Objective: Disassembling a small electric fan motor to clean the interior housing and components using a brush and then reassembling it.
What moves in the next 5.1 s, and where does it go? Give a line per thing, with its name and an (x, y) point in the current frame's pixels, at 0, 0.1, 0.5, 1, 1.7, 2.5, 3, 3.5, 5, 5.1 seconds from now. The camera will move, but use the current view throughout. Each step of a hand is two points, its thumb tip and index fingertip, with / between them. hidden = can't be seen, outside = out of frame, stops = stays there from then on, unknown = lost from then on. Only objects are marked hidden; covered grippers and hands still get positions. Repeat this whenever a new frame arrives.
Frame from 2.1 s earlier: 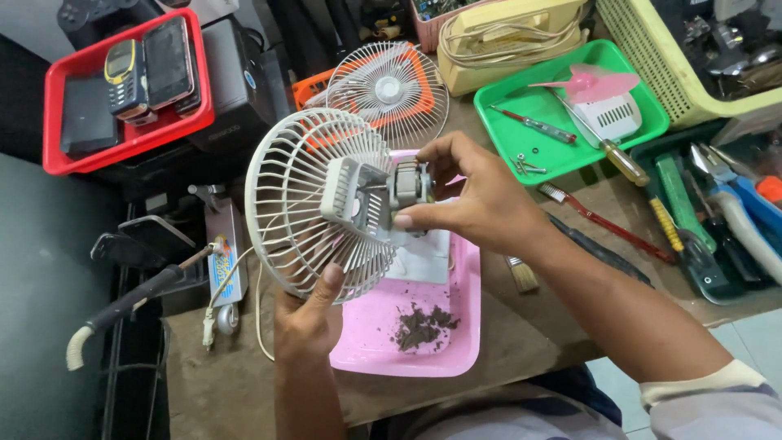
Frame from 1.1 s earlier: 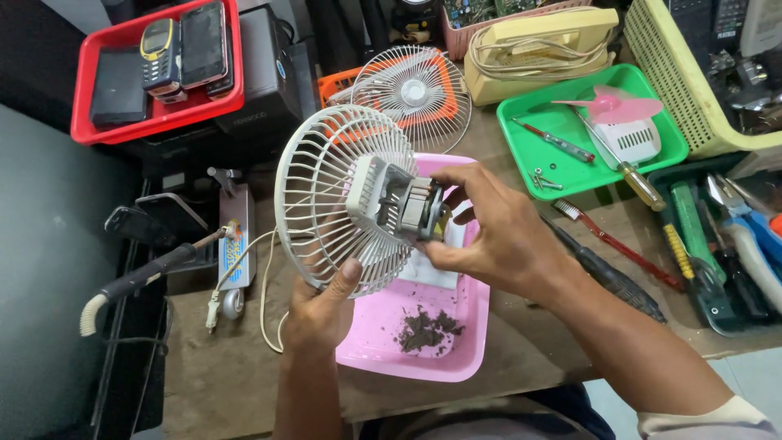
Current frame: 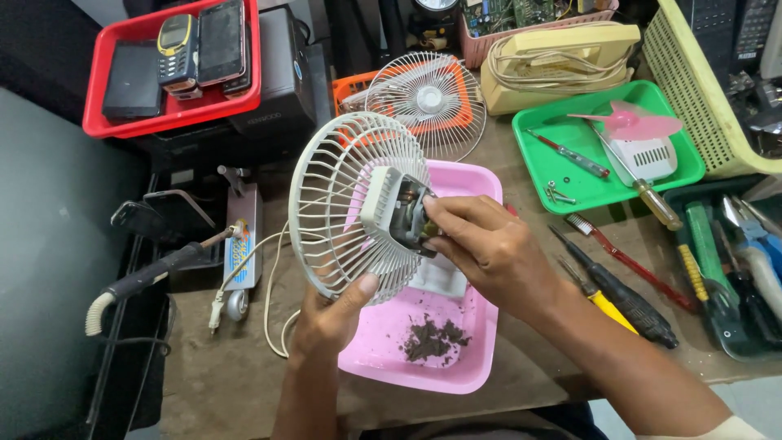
white desk fan body with rear grille: (364, 205) (363, 206) (361, 209) (360, 208) (359, 208) (356, 215) (356, 211) (351, 216) (361, 223) (361, 223)
left hand: (368, 283)/(355, 226) (370, 282)/(355, 220) (364, 283)/(353, 223) (371, 283)/(363, 231) (375, 281)/(370, 234) (397, 287)/(376, 229) (394, 284)/(383, 236) (372, 297)/(348, 249) (382, 309)/(359, 259) (383, 307)/(365, 256)
right hand: (431, 233)/(424, 214) (430, 235)/(423, 211) (429, 239)/(422, 205) (428, 241)/(427, 205) (425, 239)/(424, 201) (423, 243)/(417, 180) (425, 237)/(416, 179) (427, 249)/(426, 193) (421, 256)/(426, 203) (422, 257)/(426, 202)

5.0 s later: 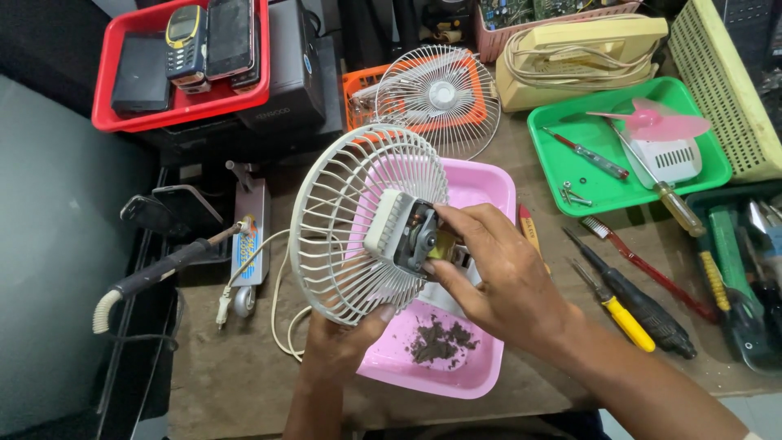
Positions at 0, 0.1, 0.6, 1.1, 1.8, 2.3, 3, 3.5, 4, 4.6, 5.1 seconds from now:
white desk fan body with rear grille: (370, 224) (370, 224) (371, 222) (367, 216) (370, 219) (353, 208) (356, 207) (357, 209) (363, 211) (359, 213) (359, 220)
fan motor with yellow coil: (423, 237) (422, 237) (422, 235) (425, 232) (430, 236) (408, 226) (405, 215) (420, 215) (452, 216) (456, 209) (463, 205)
left hand: (390, 312)/(367, 261) (391, 310)/(373, 257) (391, 307)/(373, 253) (388, 300)/(370, 249) (391, 302)/(375, 249) (351, 281)/(328, 253) (363, 274)/(350, 234) (367, 277)/(351, 230) (365, 281)/(362, 241) (367, 276)/(365, 235) (371, 283)/(360, 232)
right hand: (432, 261)/(438, 207) (432, 261)/(438, 206) (432, 259)/(436, 203) (445, 247)/(432, 200) (451, 253)/(436, 202) (439, 227)/(416, 194) (395, 249)/(418, 189) (425, 251)/(433, 184) (460, 248)/(470, 180) (473, 237)/(464, 167) (489, 223)/(470, 160)

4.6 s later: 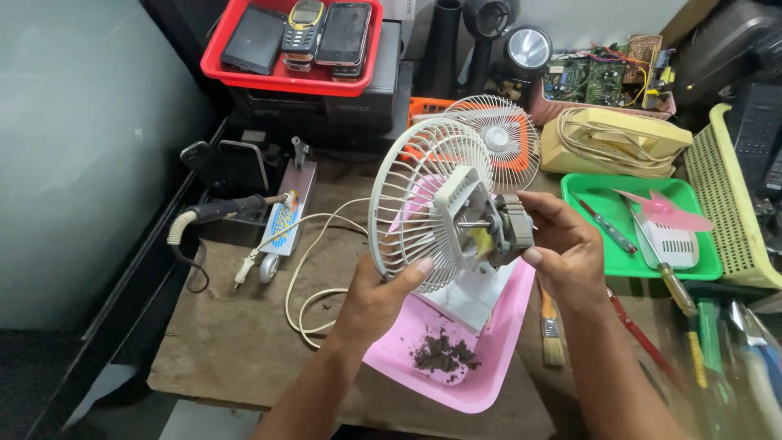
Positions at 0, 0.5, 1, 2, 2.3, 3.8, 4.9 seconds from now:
white desk fan body with rear grille: (436, 205) (437, 210) (442, 184) (462, 184) (450, 175) (436, 215) (438, 214)
fan motor with yellow coil: (508, 229) (513, 228) (523, 231) (527, 238) (522, 240) (490, 234) (485, 240)
left hand: (428, 261)/(433, 226) (434, 266)/(433, 221) (498, 233)/(514, 211) (516, 212)/(523, 219) (506, 216)/(531, 200) (435, 270)/(430, 239) (435, 272)/(427, 224)
right hand: (521, 254)/(522, 196) (537, 247)/(526, 193) (541, 253)/(529, 199) (529, 274)/(541, 197) (516, 269)/(536, 205) (473, 267)/(507, 205) (475, 269)/(499, 213)

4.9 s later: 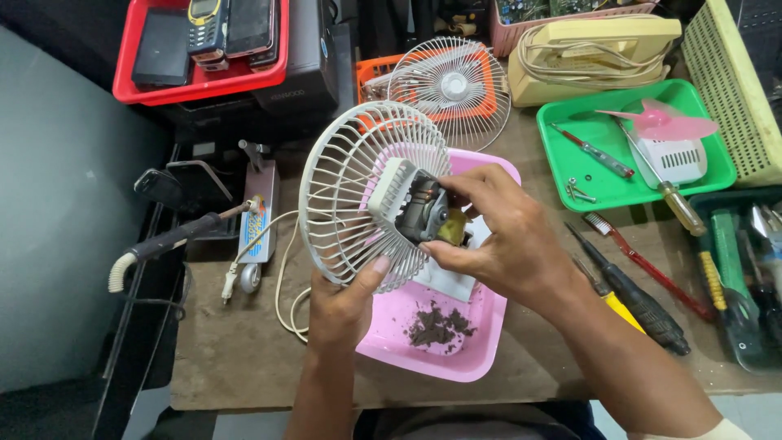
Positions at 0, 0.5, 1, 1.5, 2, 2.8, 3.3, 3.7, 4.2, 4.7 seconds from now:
white desk fan body with rear grille: (376, 196) (373, 195) (348, 193) (328, 199) (333, 205) (334, 206) (342, 212) (366, 253) (404, 231) (409, 232)
fan motor with yellow coil: (431, 213) (422, 207) (394, 203) (352, 214) (353, 225) (362, 223) (379, 207) (375, 273) (407, 286) (428, 252)
left hand: (386, 259)/(367, 210) (386, 262)/(364, 209) (348, 265)/(351, 242) (313, 254)/(314, 207) (321, 269)/(319, 218) (324, 272)/(335, 215) (290, 288)/(346, 259) (323, 285)/(303, 220) (365, 255)/(358, 242) (368, 253)/(360, 239)
right hand: (429, 246)/(439, 180) (415, 241)/(426, 172) (429, 228)/(402, 179) (377, 246)/(360, 203) (381, 259)/(378, 188) (381, 274)/(385, 180) (411, 259)/(381, 162) (423, 271)/(346, 242) (449, 258)/(381, 264) (460, 276)/(460, 251)

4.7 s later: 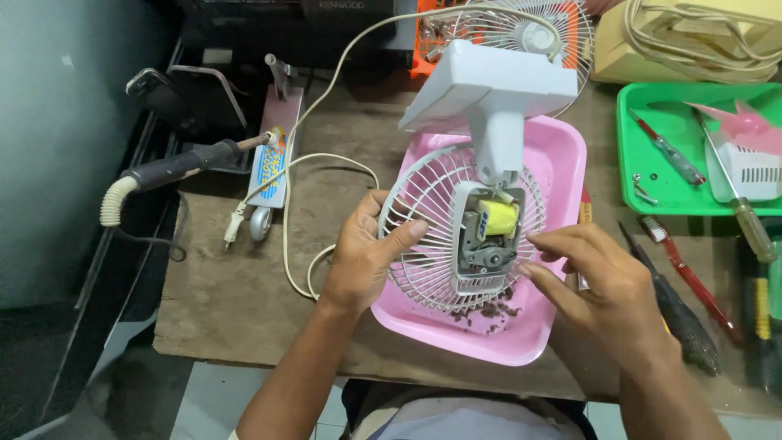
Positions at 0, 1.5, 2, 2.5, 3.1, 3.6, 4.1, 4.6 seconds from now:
white desk fan body with rear grille: (470, 208) (463, 185) (450, 171) (448, 170) stops
fan motor with yellow coil: (490, 235) (473, 195) (454, 177) stops
pink plastic tray: (483, 251) (483, 251) (483, 251) (483, 251) (483, 251) (483, 251) (489, 244) (503, 247)
clump of dark dust: (489, 310) (489, 310) (477, 316) (495, 321) (495, 321) (495, 324) (496, 327) hidden
left hand: (419, 224)/(408, 205) (391, 211)/(409, 164) (378, 196)/(389, 146) (375, 197)/(384, 146) (376, 198)/(398, 152) stops
right hand: (527, 270)/(535, 242) (524, 297)/(528, 290) (499, 308)/(493, 309) (533, 293)/(524, 271) (518, 315)/(538, 319) (471, 326)/(441, 306) (509, 321)/(502, 313) (517, 346)/(490, 340)

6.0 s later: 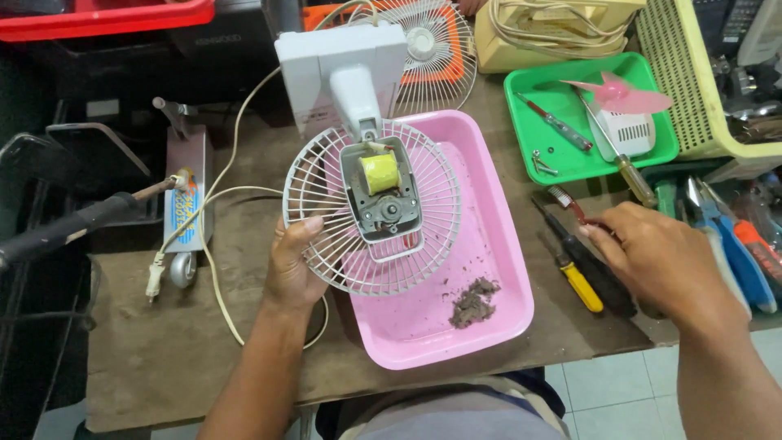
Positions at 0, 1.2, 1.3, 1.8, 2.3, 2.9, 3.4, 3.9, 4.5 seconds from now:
white desk fan body with rear grille: (373, 189) (391, 191) (392, 190) (397, 196) (401, 195) (409, 195) (409, 194) (411, 198) (419, 200)
fan motor with yellow coil: (384, 192) (411, 205) (412, 205) (418, 212) (421, 215) (429, 220) stops
left hand: (319, 222)/(329, 184) (361, 241)/(355, 190) (361, 243)/(353, 190) (358, 233)/(355, 185) (362, 246)/(354, 188) (365, 250)/(357, 192) (367, 251)/(359, 195) (367, 252)/(362, 196) (369, 242)/(365, 183)
right hand: (588, 235)/(586, 225) (481, 205)/(490, 203) (488, 205)/(494, 204) (490, 208)/(490, 207) (468, 221)/(467, 207) (464, 229)/(458, 217) (462, 233)/(451, 219) (467, 121)/(448, 134) (408, 137)/(405, 122)

